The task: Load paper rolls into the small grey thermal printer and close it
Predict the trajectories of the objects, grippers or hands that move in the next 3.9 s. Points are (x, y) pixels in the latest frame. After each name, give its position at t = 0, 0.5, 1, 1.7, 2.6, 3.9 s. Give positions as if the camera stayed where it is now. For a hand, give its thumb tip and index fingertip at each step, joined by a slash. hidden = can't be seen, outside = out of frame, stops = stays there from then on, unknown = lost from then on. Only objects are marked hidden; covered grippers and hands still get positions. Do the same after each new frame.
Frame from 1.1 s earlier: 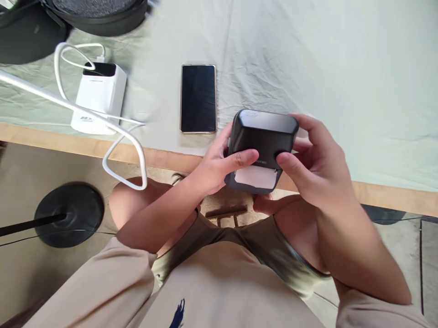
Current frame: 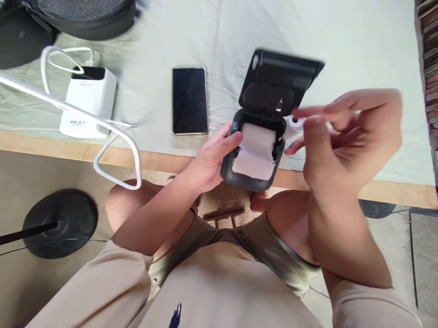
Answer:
thin white paper roll with wide core: (257, 146) (290, 145) (338, 112) (334, 122) stops
white paper roll with narrow core: (293, 125) (293, 125) (293, 125) (301, 115) (282, 134) (259, 169)
left hand: (247, 126)/(254, 123) (253, 131)/(252, 121) (251, 122)/(253, 122) (242, 123)/(251, 123) (257, 135)/(253, 117) (257, 163)/(244, 116)
right hand: (301, 116)/(310, 124) (291, 150)/(295, 119) (322, 124)/(337, 104) (281, 123)/(301, 95) (279, 144)/(276, 134) (290, 134)/(278, 102)

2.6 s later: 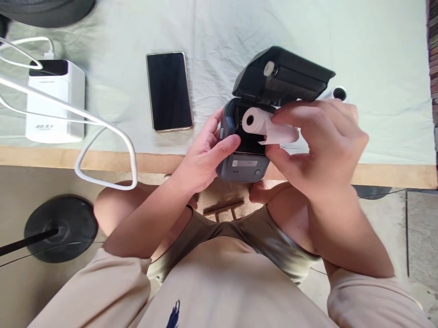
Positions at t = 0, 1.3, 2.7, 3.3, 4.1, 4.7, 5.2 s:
small grey thermal printer: (248, 135) (246, 137) (235, 135) (235, 133) (232, 122) (230, 126) (231, 122)
white paper roll with narrow core: (268, 127) (247, 166) (228, 168) (233, 161) (230, 128) (360, 81) (279, 117)
left hand: (242, 129)/(239, 108) (245, 160)/(229, 107) (195, 100)/(249, 126) (204, 103)/(243, 117) (204, 95)/(236, 107) (214, 103)/(238, 116) (207, 98)/(235, 113)
right hand: (269, 136)/(264, 126) (278, 125)/(266, 89) (253, 161)/(259, 87) (243, 150)/(228, 70) (290, 86)/(264, 105) (331, 94)/(325, 65) (281, 126)/(299, 92)

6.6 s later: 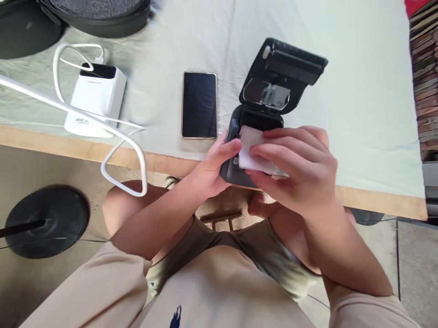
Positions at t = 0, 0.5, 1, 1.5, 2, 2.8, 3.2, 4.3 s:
small grey thermal printer: (253, 132) (256, 141) (256, 143) (257, 145) (257, 145) (257, 142) stops
thin white paper roll with wide core: (259, 151) (261, 154) (252, 175) (258, 169) (253, 167) (333, 126) (364, 110) hidden
white paper roll with narrow core: (295, 140) (295, 140) (295, 140) (295, 140) (295, 140) (295, 140) (295, 140) (322, 127)
left hand: (253, 137)/(257, 135) (258, 164)/(255, 127) (247, 149)/(249, 126) (231, 123)/(259, 132) (232, 122)/(245, 137) (250, 131)/(259, 134) (237, 126)/(251, 136) (247, 129)/(259, 134)
right hand: (248, 163)/(248, 162) (310, 107)/(326, 59) (253, 145)/(261, 114) (269, 151)/(268, 116) (273, 155)/(279, 116) unknown

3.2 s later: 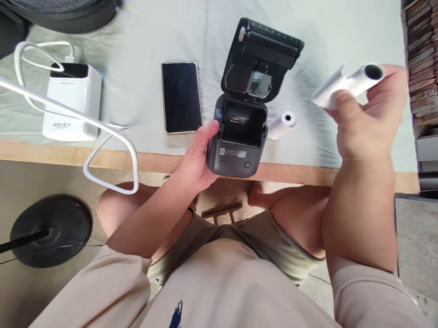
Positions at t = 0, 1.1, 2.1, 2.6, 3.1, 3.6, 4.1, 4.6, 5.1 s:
small grey thermal printer: (240, 128) (240, 129) (236, 129) (235, 131) (240, 134) (243, 138) (240, 130) stops
thin white paper roll with wide core: (348, 87) hidden hidden (320, 102) (320, 102) (320, 102) (320, 102) (318, 101) (316, 100)
white paper roll with narrow core: (281, 125) (295, 104) (238, 139) (239, 157) (241, 153) (240, 160) (246, 141) (324, 102) (277, 122)
left hand: (218, 116)/(233, 125) (227, 117)/(241, 122) (238, 148)/(232, 123) (234, 143)/(231, 109) (214, 112)/(242, 121) (222, 114)/(242, 123) (234, 124)/(240, 127) (227, 116)/(239, 125) (224, 114)/(239, 122)
right hand: (318, 100)/(337, 87) (265, 128)/(272, 81) (284, 105)/(303, 38) (233, 138)/(240, 94) (258, 131)/(256, 93) (250, 144)/(252, 99) (253, 137)/(243, 123) (325, 102)/(320, 79) (282, 122)/(293, 97)

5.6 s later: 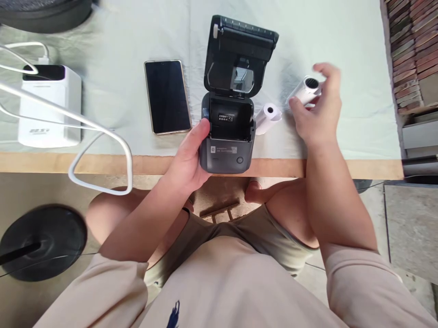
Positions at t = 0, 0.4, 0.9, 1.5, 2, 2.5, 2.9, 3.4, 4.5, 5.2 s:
small grey thermal printer: (229, 126) (228, 126) (230, 130) (225, 125) (233, 125) (227, 134) (229, 139) (230, 132) stops
thin white paper roll with wide core: (304, 94) (314, 96) (252, 114) (224, 133) (232, 140) (226, 161) (229, 160) (232, 137) (302, 100) hidden
white paper roll with narrow core: (267, 118) (267, 118) (267, 118) (267, 118) (267, 118) (267, 118) (267, 118) (267, 118) (267, 118) (305, 98)
left hand: (207, 115)/(223, 116) (205, 117)/(223, 117) (219, 117)/(228, 118) (226, 132)/(225, 122) (232, 155)/(221, 121) (221, 125)/(228, 120) (200, 111)/(229, 116) (198, 107)/(226, 117) (205, 116)/(227, 121) (218, 115)/(225, 124)
right hand: (284, 107)/(300, 78) (296, 95)/(302, 80) (256, 134)/(249, 105) (223, 156)/(224, 158) (275, 70)/(259, 57) (222, 143)/(219, 110) (241, 149)/(226, 114) (277, 86)/(276, 93) (289, 111)/(305, 94) (273, 122)/(321, 56)

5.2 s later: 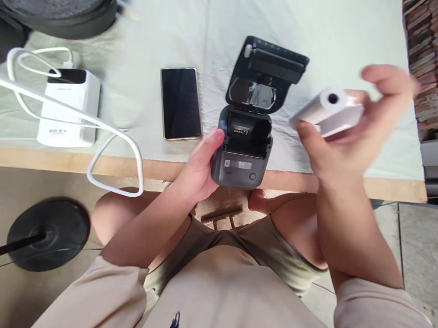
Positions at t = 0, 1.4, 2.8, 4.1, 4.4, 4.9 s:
thin white paper roll with wide core: hidden (320, 113) (320, 113) (320, 113) (321, 109) (344, 105)
white paper roll with narrow core: (324, 111) (239, 178) (249, 154) (286, 129) stops
left hand: (231, 124)/(237, 134) (234, 143)/(236, 131) (234, 134)/(242, 133) (216, 126)/(235, 132) (218, 127)/(234, 127) (223, 126)/(243, 136)
right hand: (289, 136)/(350, 72) (247, 161)/(253, 109) (257, 149)/(248, 132) (329, 110)/(352, 88) (301, 107)/(321, 92) (350, 103)/(338, 82)

